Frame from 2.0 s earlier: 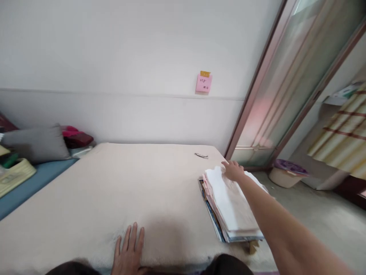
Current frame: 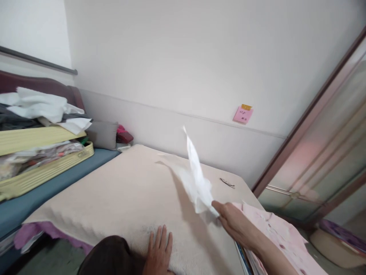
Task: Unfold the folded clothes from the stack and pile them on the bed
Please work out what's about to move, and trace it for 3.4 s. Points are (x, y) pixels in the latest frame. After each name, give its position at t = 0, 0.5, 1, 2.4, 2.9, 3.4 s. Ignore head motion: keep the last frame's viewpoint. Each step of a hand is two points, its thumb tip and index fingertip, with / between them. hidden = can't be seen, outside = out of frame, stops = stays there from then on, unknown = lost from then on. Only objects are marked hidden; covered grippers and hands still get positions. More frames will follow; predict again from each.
white garment: (197, 183) (189, 218) (206, 185) (129, 167) (119, 175) (115, 181)
left hand: (175, 271)/(173, 234) (167, 243)/(176, 225) (181, 180)/(180, 175) unknown
right hand: (222, 214)/(217, 216) (210, 255)/(201, 256) (233, 170)/(226, 167) (107, 184)/(107, 185) (80, 211)/(80, 212) (168, 208)/(167, 208)

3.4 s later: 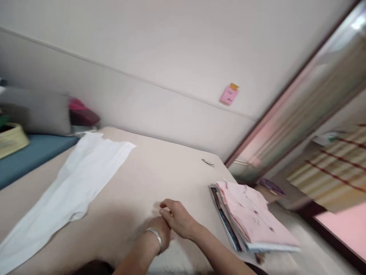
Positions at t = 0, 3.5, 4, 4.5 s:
pink embroidered blouse: (254, 215) (150, 116) (112, 161) (100, 168)
right hand: (162, 211)/(159, 210) (101, 126)/(98, 117) (12, 214)/(16, 201) (172, 210)/(169, 202)

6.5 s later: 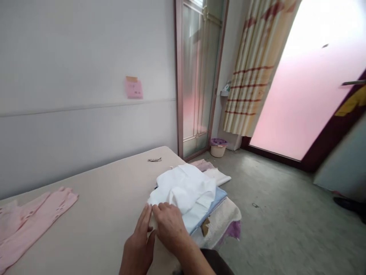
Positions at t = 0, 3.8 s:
white collared shirt: (186, 191) (42, 222)
left hand: (151, 230)/(150, 211) (166, 176)/(164, 174)
right hand: (161, 217)/(157, 212) (158, 238)/(157, 231)

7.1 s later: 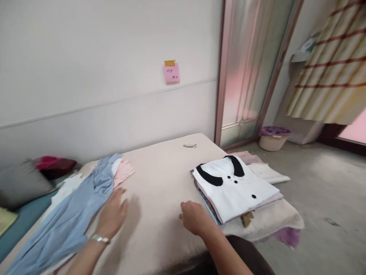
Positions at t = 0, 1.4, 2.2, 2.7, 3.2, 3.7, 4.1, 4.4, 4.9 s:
white blouse with black collar: (234, 186) (165, 131) (102, 163) (113, 174) (123, 184) (134, 195) (136, 192) (105, 201) (70, 211)
left hand: (124, 200)/(125, 190) (136, 143)/(125, 134) (42, 141)/(61, 142) unknown
right hand: (182, 215)/(184, 211) (191, 208)/(192, 205) (188, 209)/(190, 207) (185, 212)/(186, 209) stops

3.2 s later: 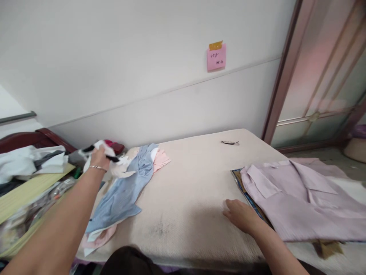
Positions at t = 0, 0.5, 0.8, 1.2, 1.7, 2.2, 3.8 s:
white blouse with black collar: (174, 173) (183, 183) (185, 181) (159, 182) (128, 184) (126, 186) (126, 186)
lilac shirt: (300, 199) (300, 199) (300, 199) (300, 199) (300, 199) (300, 199) (191, 161)
right hand: (228, 210)/(229, 209) (228, 211)/(230, 209) (227, 210)/(229, 208) (227, 209)/(228, 208) (225, 211)/(226, 208) (229, 217)/(228, 214) (229, 211)/(225, 199)

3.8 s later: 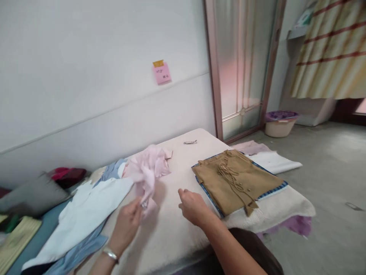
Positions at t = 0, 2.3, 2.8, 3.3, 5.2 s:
lilac shirt: (148, 170) hidden (83, 221) stops
brown top with ties: (236, 180) (236, 180) (236, 180) (236, 180) (155, 191)
left hand: (142, 205)/(145, 202) (141, 243)/(145, 236) unknown

